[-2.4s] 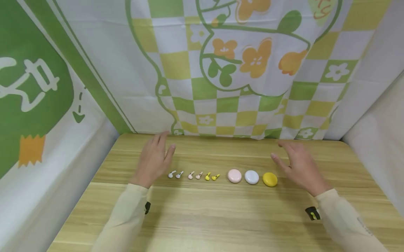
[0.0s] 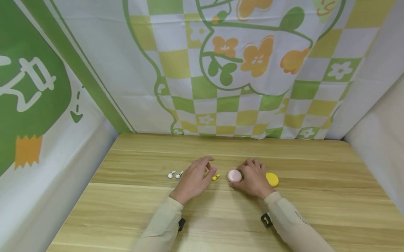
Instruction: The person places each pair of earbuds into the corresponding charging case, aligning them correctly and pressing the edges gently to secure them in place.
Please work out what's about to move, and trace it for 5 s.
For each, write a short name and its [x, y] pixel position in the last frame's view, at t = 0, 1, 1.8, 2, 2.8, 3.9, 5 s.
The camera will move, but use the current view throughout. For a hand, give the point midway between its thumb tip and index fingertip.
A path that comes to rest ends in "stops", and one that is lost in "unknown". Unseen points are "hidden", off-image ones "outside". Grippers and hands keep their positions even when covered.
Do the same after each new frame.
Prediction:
pink round charging case: [235, 176] [237, 179] [236, 181] [235, 179] [235, 166] stops
left hand: [210, 162] [217, 169] [227, 178] [226, 176] [225, 167] [225, 167] [226, 162]
right hand: [227, 177] [230, 179] [228, 182] [230, 178] [231, 172] [230, 168] [229, 168]

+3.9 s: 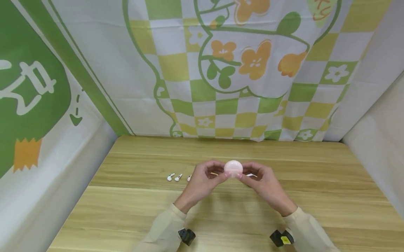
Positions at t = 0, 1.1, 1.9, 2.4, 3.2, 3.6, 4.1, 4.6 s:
left hand: [224, 169] [225, 164] [224, 159] [207, 153] [172, 160] [166, 170] [165, 176] [165, 176]

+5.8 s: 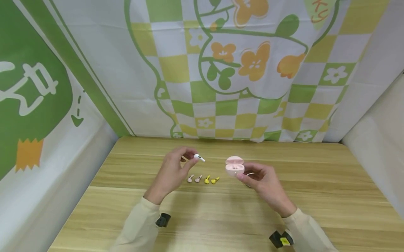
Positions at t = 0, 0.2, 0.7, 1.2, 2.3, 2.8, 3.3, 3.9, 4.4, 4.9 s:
white earbud: [198, 157] [205, 158] [212, 158] [222, 160] [227, 164] [227, 164] [227, 164] [225, 167] [223, 164] [197, 159]
left hand: [193, 156] [200, 157] [206, 158] [215, 160] [218, 164] [208, 159] [200, 159] [218, 167] [216, 163] [191, 157]

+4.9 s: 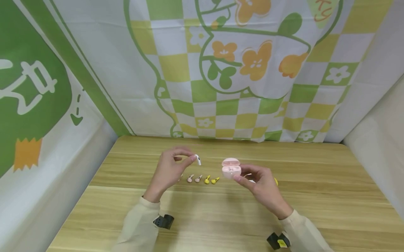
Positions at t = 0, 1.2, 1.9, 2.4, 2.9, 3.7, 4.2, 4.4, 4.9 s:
white earbud: [197, 159] [170, 176] [171, 176] [171, 175] [171, 173] hidden hidden hidden hidden
pink earbud: [190, 179] [190, 179] [190, 179] [190, 179] [190, 179] [191, 177] [191, 175] [191, 170] [199, 161]
left hand: [191, 157] [163, 172] [167, 175] [166, 173] [167, 174] [185, 177] [185, 176] [186, 171] [194, 160]

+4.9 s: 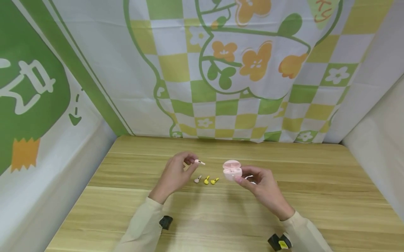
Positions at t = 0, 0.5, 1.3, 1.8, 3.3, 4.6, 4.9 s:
pink earbud: [199, 162] [208, 160] [220, 165] [223, 165] [229, 167] stops
left hand: [193, 161] [202, 159] [215, 164] [217, 165] [193, 178] stops

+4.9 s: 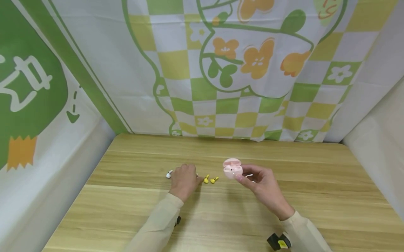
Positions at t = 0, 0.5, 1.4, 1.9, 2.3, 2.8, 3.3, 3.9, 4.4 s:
pink earbud: [228, 167] [228, 167] [227, 168] [228, 170] [226, 171] [223, 173] stops
pink earbud: [197, 176] [197, 174] [196, 172] [203, 169] [210, 165] [222, 165] [223, 165] stops
left hand: [194, 178] [193, 177] [189, 176] [196, 171] [203, 167] [214, 164] [217, 165] stops

